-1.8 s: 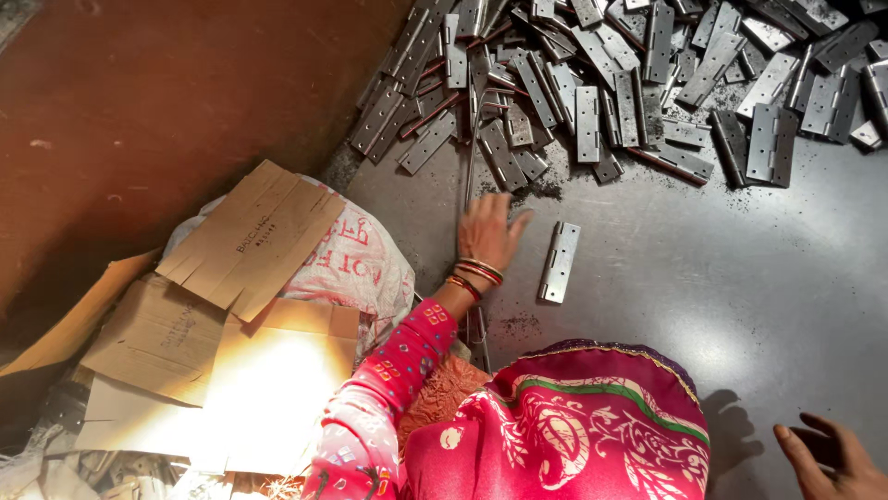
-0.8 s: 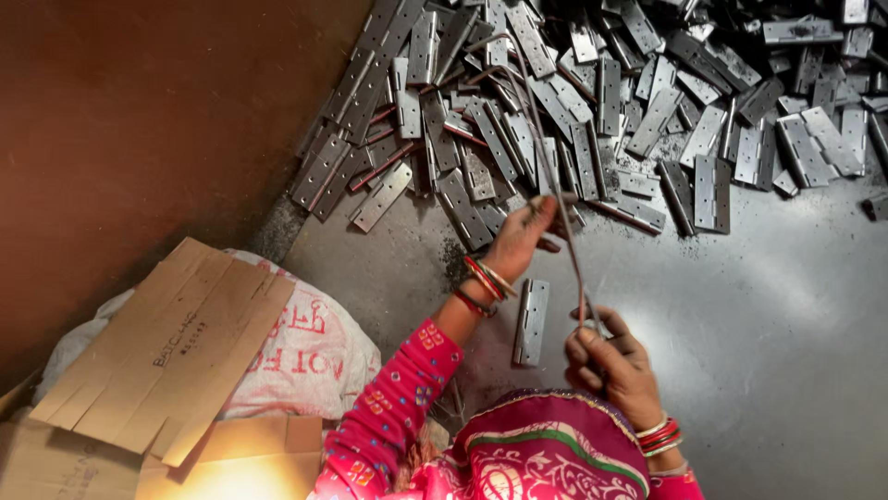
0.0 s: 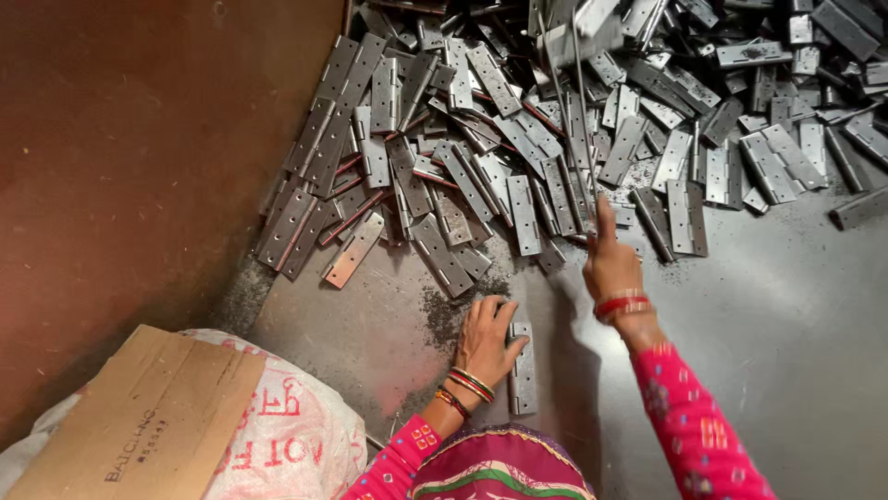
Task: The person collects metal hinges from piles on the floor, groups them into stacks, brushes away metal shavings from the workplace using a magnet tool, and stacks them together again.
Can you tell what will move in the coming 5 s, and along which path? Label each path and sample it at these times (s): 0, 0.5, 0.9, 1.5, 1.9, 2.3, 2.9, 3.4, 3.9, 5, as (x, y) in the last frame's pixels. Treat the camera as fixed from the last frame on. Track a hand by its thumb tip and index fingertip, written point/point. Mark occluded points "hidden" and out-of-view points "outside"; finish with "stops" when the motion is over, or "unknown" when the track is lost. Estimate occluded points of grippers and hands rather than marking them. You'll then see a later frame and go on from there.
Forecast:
bent metal rod rake tool: (579, 111) (681, 42) (628, 124) (688, 48) (627, 216) (561, 136) (606, 293) (497, 108) (543, 244) (609, 243)
single steel hinge: (522, 368) (522, 368) (522, 368) (525, 369) (522, 367) (523, 389) stops
left hand: (525, 340)/(513, 302) (524, 341)/(513, 302) (526, 342)/(516, 309) (519, 339)/(511, 308) (519, 337)/(514, 311) (521, 336)/(513, 310) (521, 339)/(511, 302) (512, 339)/(506, 303) (523, 348)/(473, 274) (541, 393)/(490, 306)
right hand: (593, 239)/(606, 197) (658, 124)/(679, 102) (626, 253)/(639, 214) (656, 121)/(685, 96) (618, 323)/(641, 277) (589, 238)/(591, 201) (641, 410)/(649, 372) (538, 203)/(538, 174) (587, 355)/(590, 317) (621, 369)/(637, 326)

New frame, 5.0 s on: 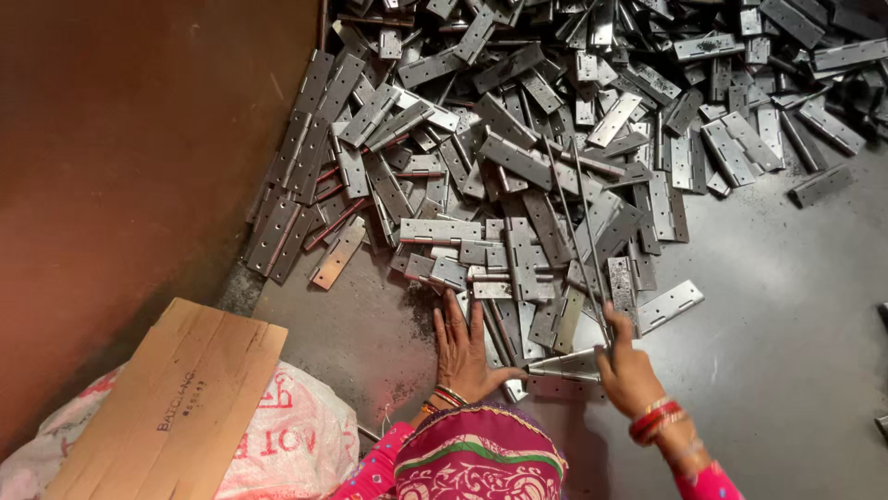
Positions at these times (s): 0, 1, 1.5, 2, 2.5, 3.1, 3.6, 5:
bent metal rod rake tool: (581, 233) (586, 284) (785, 215) (679, 241) (681, 361) (750, 359) stops
left hand: (524, 379)/(471, 299) (518, 381)/(465, 313) (516, 383)/(461, 313) (516, 387)/(465, 316) (515, 377)/(462, 312) (484, 320)/(448, 308) (489, 334)/(475, 298) (498, 318)/(482, 301)
right hand: (600, 352)/(612, 310) (621, 406)/(628, 361) (749, 311)/(785, 287) (646, 316)/(675, 287) (655, 467)/(688, 427) (586, 312)/(613, 292) (560, 322)/(579, 327) (506, 321)/(533, 332)

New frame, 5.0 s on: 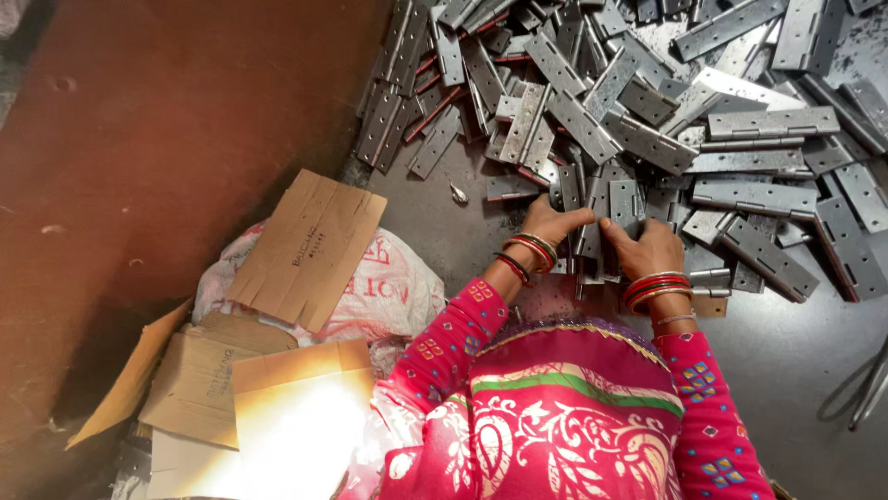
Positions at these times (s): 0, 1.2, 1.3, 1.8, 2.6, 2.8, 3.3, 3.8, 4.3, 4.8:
stack of steel hinges: (599, 222) (580, 270) (581, 268) (592, 287) (677, 328) (675, 330) (657, 326) (667, 326) (657, 321) (736, 320)
left hand: (593, 214)/(578, 201) (596, 260)/(583, 261) (596, 268)/(574, 266) (605, 300)/(596, 266) (678, 333)/(638, 268) (673, 348)/(632, 285) (661, 356)/(663, 312) (669, 349)/(663, 303) (657, 352)/(657, 294) (704, 381)/(723, 281)
right hand: (602, 220)/(635, 237) (595, 273)/(609, 271) (590, 282)/(607, 282) (592, 305)/(610, 298) (695, 339)/(710, 340) (688, 341)/(698, 336) (666, 341)/(692, 325) (690, 335)/(694, 326) (677, 339)/(685, 320) (726, 370)/(747, 343)

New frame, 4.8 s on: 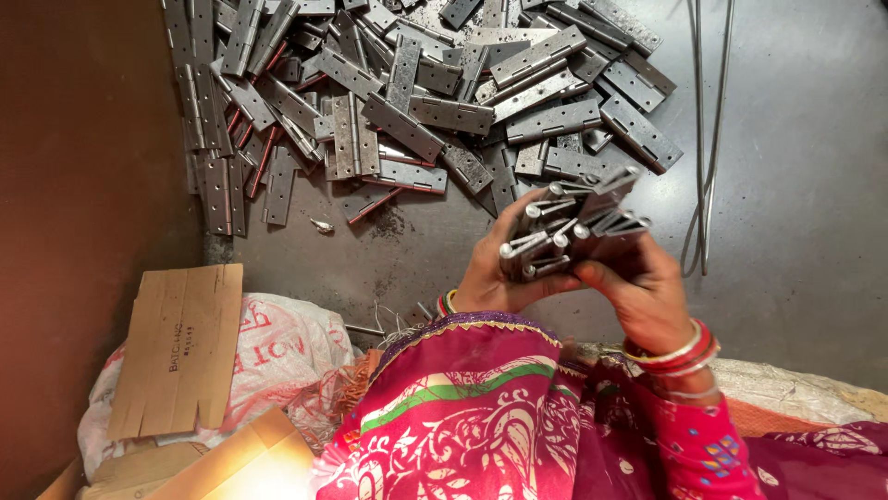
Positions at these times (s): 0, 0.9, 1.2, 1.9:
stack of steel hinges: (572, 229) (558, 255) (559, 241) (562, 252)
left hand: (568, 291)/(542, 202) (540, 277)/(551, 205) (566, 264)/(547, 204) (552, 286)/(552, 215)
right hand: (588, 272)/(594, 242) (548, 284)/(558, 228) (545, 263)/(559, 215) (548, 299)/(569, 232)

